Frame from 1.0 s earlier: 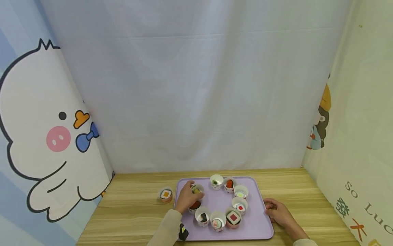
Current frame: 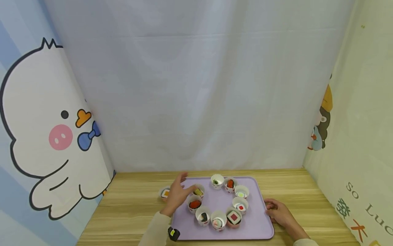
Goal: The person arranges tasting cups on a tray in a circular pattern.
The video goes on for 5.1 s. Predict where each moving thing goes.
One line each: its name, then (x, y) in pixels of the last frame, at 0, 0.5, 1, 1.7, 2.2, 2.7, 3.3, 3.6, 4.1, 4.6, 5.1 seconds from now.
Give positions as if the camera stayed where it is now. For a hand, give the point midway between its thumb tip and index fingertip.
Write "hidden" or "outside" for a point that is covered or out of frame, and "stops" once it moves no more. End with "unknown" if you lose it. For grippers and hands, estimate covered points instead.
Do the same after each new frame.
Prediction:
paper cup with orange-centered square sushi: (165, 194) (165, 194) (165, 194) (165, 194) (165, 194) (166, 194) (166, 193) (166, 194) (166, 189) (172, 183) (180, 177)
left hand: (191, 176) (178, 174) (165, 174) (161, 182) (165, 186) (167, 187) (168, 188) (169, 187) (168, 183) (174, 178) (182, 173)

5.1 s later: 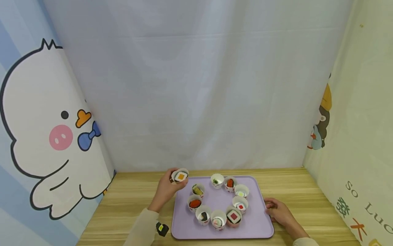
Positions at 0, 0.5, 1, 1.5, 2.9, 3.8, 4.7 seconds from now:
paper cup with orange-centered square sushi: (180, 177) (191, 172) (198, 172) (203, 172) (205, 181) stops
left hand: (182, 172) (192, 169) (197, 169) (202, 169) (205, 177) (201, 173) (189, 173)

